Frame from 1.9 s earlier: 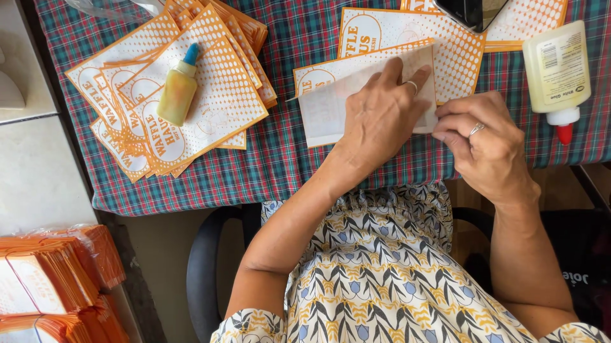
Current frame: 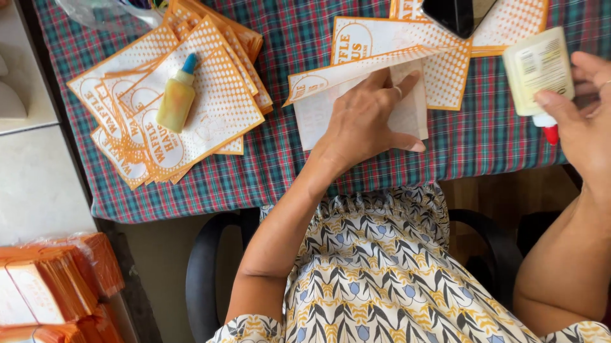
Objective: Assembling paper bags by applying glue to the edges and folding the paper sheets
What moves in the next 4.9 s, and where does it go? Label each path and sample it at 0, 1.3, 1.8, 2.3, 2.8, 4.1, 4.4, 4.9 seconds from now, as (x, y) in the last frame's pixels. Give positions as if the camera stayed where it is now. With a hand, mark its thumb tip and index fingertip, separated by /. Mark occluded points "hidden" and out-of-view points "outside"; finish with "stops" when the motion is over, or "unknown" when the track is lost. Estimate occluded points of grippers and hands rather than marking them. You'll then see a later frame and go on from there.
large glue bottle with red tip: (540, 78) (556, 67) (537, 115) (545, 107) (511, 61) (494, 100) (531, 110) (489, 122)
left hand: (422, 151)/(412, 72) (414, 144)/(390, 58) (417, 144)/(393, 58) (414, 145)/(389, 61) (413, 140)/(393, 59) (406, 159)/(386, 81) (412, 145)/(386, 66) (388, 127)/(380, 105)
right hand: (542, 93)/(580, 56) outside (498, 124)/(521, 95) (530, 122)/(568, 111) (499, 78)/(537, 58) (481, 111)/(517, 98) (521, 119)/(554, 101) (481, 131)/(518, 114)

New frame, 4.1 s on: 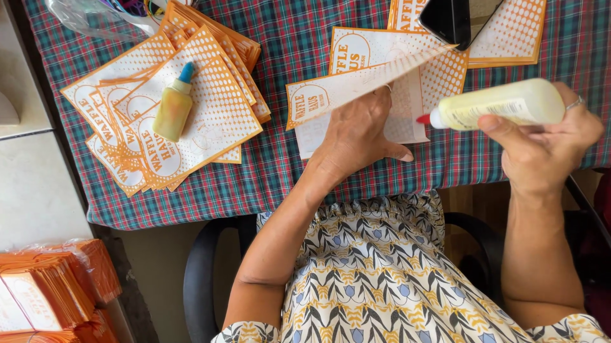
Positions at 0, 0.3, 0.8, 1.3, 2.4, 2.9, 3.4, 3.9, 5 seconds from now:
large glue bottle with red tip: (498, 107) (534, 117) (493, 127) (387, 143) (535, 92) stops
left hand: (407, 162)/(389, 84) (414, 148)/(390, 69) (390, 130)/(383, 108) (380, 77)/(381, 110) (317, 162)/(327, 148) (317, 162)/(327, 149) (316, 162)/(326, 148) (331, 165)/(326, 150) (308, 108)/(295, 85)
right hand: (484, 116)/(520, 104) (524, 125)/(557, 107) (484, 136)/(520, 120) (379, 154)/(401, 149) (412, 139)/(409, 138) (411, 132)/(409, 135) (409, 131)/(409, 136) (411, 127)/(412, 113) (421, 140)/(407, 68)

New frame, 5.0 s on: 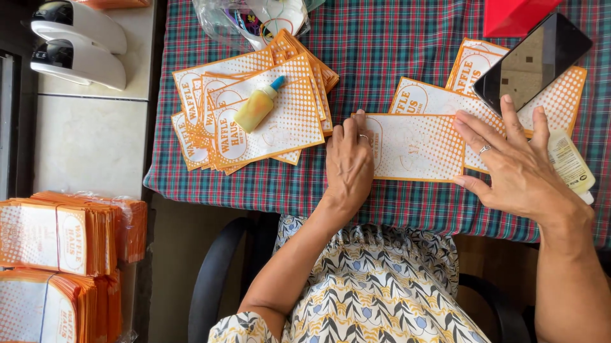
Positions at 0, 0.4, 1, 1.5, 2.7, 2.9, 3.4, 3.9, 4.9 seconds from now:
orange and white Waffle Haus paper bag: (406, 147) (410, 147) (410, 144) (323, 151) (241, 96) stops
orange and white Waffle Haus paper bag: (447, 107) (447, 107) (482, 113) (459, 133) (387, 161) (387, 156) (390, 158) (390, 159) (419, 153)
left hand: (362, 135)/(356, 114) (416, 169)/(362, 116) (440, 216)/(415, 137) (284, 164)/(297, 139) (393, 190)/(395, 177) (391, 182)/(392, 178) (402, 168)/(392, 159) (404, 195)/(418, 172) (370, 165)/(381, 159)
right hand: (458, 183)/(458, 119) (399, 193)/(423, 119) (440, 180)/(477, 119) (435, 189)/(452, 133) (439, 191)/(458, 147) (466, 182)/(481, 149) (474, 183)/(446, 182) (462, 183)/(432, 165) (366, 222)/(369, 188)

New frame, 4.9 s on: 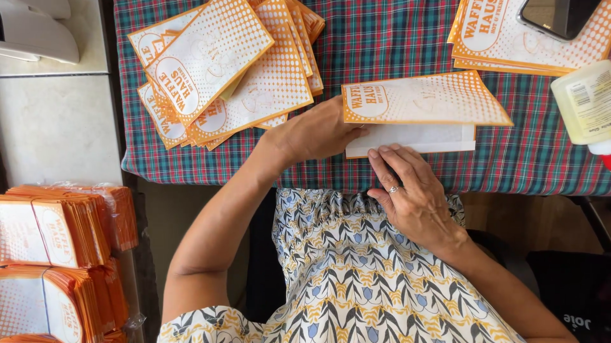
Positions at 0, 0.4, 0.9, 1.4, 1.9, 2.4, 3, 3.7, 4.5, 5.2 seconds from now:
left hand: (365, 125)/(377, 118) (367, 132)/(375, 120) (377, 149)/(380, 130) (373, 138)/(375, 126) (370, 150)/(377, 123) (367, 165)/(376, 122) (361, 163)/(381, 116) (371, 155)/(390, 146) (377, 152)/(384, 132) (381, 150)/(400, 132)
right hand: (363, 189)/(365, 152) (358, 190)/(362, 152) (361, 187)/(361, 154) (359, 186)/(361, 150) (358, 188)/(358, 155) (359, 186)/(358, 156) (400, 190)/(403, 151) (430, 191)/(428, 155) (387, 199)/(390, 154) (459, 184)/(464, 145)

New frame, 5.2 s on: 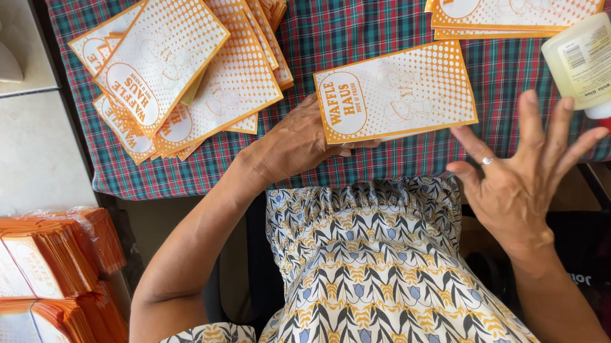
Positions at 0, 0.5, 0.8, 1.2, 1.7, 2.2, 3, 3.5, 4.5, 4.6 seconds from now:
large glue bottle with red tip: (583, 67) (583, 67) (583, 67) (583, 67) (583, 67) (583, 67) (587, 59) (550, 45) (548, 38) (544, 65)
left hand: (363, 142)/(381, 121) (357, 141)/(383, 129) (353, 149)/(361, 139) (355, 142)/(361, 115) (354, 146)/(376, 107) (390, 110)/(385, 81) (434, 126)/(425, 59) (437, 126)/(429, 52) (435, 126)/(426, 53) (436, 125)/(424, 57)
right hand: (448, 170)/(451, 125) (400, 173)/(407, 140) (365, 192)/(374, 144) (347, 204)/(333, 161) (443, 163)/(459, 118) (484, 114)/(472, 113) (556, 73)/(586, 50) (521, 48)/(572, 39) (521, 40)/(578, 27) (520, 72)/(582, 50)

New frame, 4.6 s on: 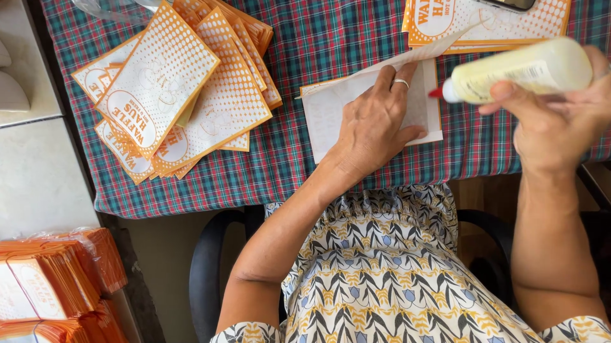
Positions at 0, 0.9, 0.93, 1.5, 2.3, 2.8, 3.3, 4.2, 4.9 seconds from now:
orange and white Waffle Haus paper bag: (371, 103) (372, 89) (371, 86) (367, 112) (373, 108) (373, 107) (375, 112) (358, 156) (166, 70)
orange and white Waffle Haus paper bag: (489, 13) (489, 13) (489, 13) (489, 13) (489, 13) (489, 13) (489, 13) (457, 21) (358, 117)
large glue bottle with red tip: (517, 73) (429, 143) (422, 145) (520, 92) (532, 86) stops
left hand: (424, 133)/(407, 69) (409, 91)/(419, 81) (409, 90)/(419, 82) (394, 143)/(394, 143) (335, 161)/(346, 148) (349, 171)/(346, 150) (414, 114)/(395, 68) (300, 163)/(315, 134) (190, 106)/(157, 74)
right hand: (497, 80)/(553, 57) (411, 150)/(435, 145) (404, 152)/(429, 145) (537, 89)/(538, 61) (431, 136)/(427, 136) (438, 141)/(425, 84) (438, 145)/(423, 71) (416, 109)/(426, 44) (312, 163)/(307, 132)

